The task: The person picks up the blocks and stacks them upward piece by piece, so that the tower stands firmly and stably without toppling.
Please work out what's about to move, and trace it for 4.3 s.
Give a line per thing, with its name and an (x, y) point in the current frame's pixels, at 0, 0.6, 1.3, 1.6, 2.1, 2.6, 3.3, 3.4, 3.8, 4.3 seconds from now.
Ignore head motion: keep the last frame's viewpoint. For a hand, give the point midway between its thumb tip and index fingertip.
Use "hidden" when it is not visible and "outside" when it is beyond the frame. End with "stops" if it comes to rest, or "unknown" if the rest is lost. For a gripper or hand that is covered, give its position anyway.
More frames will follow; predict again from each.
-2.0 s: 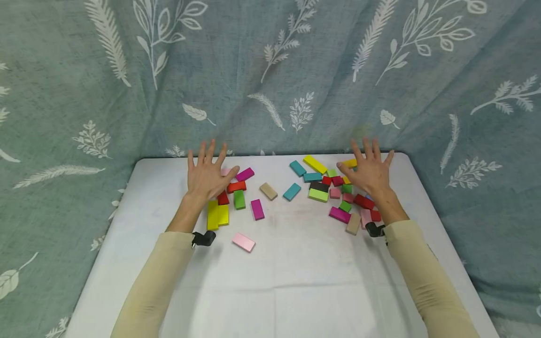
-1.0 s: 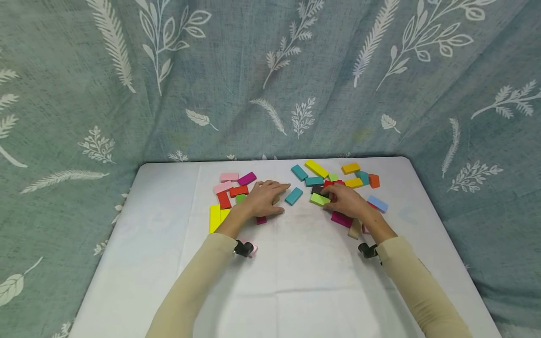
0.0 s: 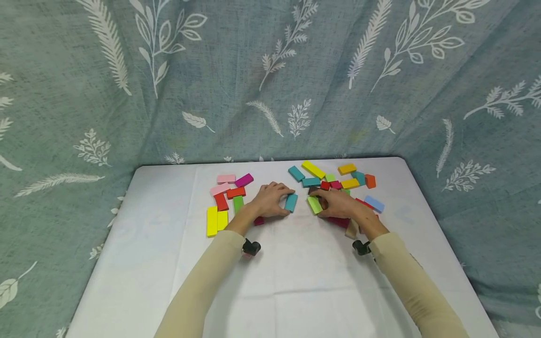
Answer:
teal rectangular block: (291, 203) (284, 222) (283, 228) stops
lime green rectangular block: (314, 205) (306, 219) (293, 227) stops
dark brown rectangular block: (314, 190) (314, 190) (314, 190) (314, 190) (314, 190) (316, 194) (316, 199) (316, 199) (316, 200) (310, 216)
left hand: (283, 201) (275, 223) (274, 228) (275, 228) (261, 217) (250, 215) (249, 214) (249, 215) (250, 215) (258, 220)
right hand: (303, 206) (295, 219) (281, 228) (281, 228) (297, 201) (304, 192) (306, 197) (305, 197) (305, 201) (298, 216)

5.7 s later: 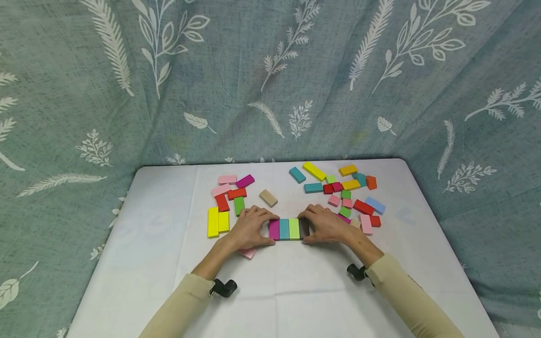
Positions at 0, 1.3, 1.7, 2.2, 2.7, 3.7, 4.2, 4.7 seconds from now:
light pink rectangular block: (366, 224) (365, 223) (364, 221) (363, 218) (317, 212) (278, 214) stops
right hand: (290, 230) (352, 223) (350, 222) (349, 216) (303, 213) (265, 212) stops

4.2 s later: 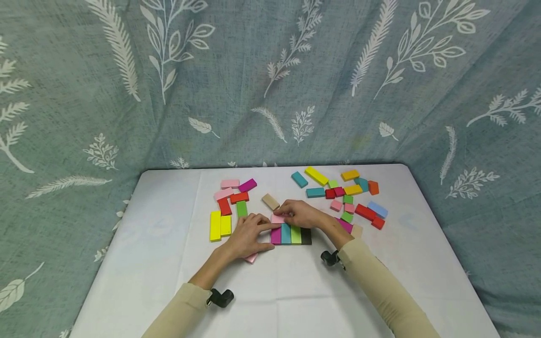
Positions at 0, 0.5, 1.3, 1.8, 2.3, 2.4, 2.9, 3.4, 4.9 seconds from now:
teal rectangular block: (315, 192) (315, 192) (314, 193) (315, 194) (306, 216) (304, 216) stops
right hand: (268, 215) (270, 213) (305, 190) (305, 191) (296, 210) (294, 211) (290, 215) (290, 215) (325, 225)

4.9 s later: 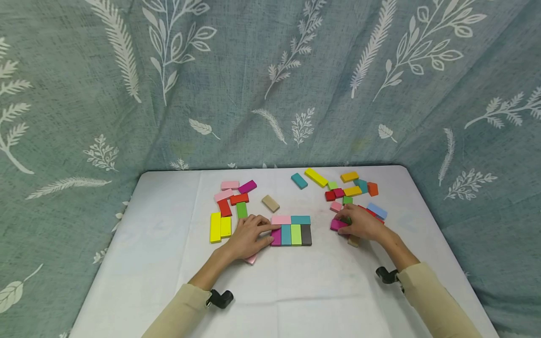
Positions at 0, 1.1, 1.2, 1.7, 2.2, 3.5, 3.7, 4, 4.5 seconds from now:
magenta rectangular block: (339, 225) (292, 252) (291, 252) (285, 251) stops
tan wooden block: (353, 240) (353, 240) (353, 240) (353, 240) (353, 240) (355, 238) (355, 237) (356, 238) (323, 250)
right hand: (325, 226) (278, 251) (277, 253) (272, 251) (269, 251) (341, 235) (343, 236) (344, 236) (314, 248)

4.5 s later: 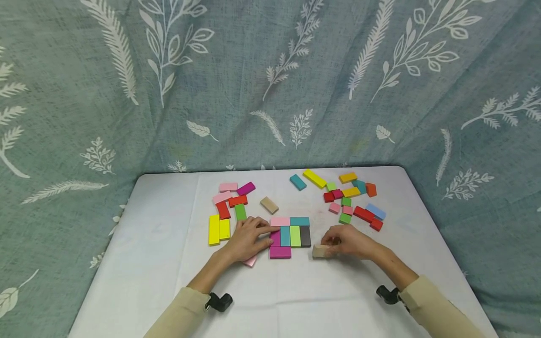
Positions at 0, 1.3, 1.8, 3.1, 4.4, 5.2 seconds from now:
tan wooden block: (322, 252) (301, 252) stops
left hand: (266, 234) (265, 234) (265, 234) (265, 234) (258, 201) (259, 204)
right hand: (313, 249) (298, 247) (297, 247) (294, 235) stops

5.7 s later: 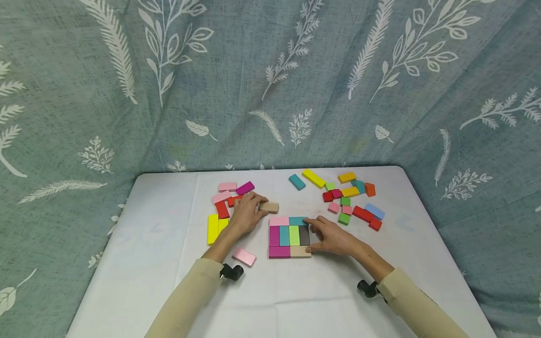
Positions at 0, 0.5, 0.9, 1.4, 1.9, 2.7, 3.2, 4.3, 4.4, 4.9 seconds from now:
tan wooden block: (270, 207) (272, 209) (274, 228) (274, 230) (275, 231) (278, 234) stops
left hand: (258, 205) (261, 211) (264, 229) (267, 225) (270, 230) (274, 234) (271, 229) (266, 234) unknown
right hand: (294, 235) (294, 235) (294, 235) (294, 235) (294, 235) (294, 235) (294, 235) (346, 211) (348, 212) (342, 209)

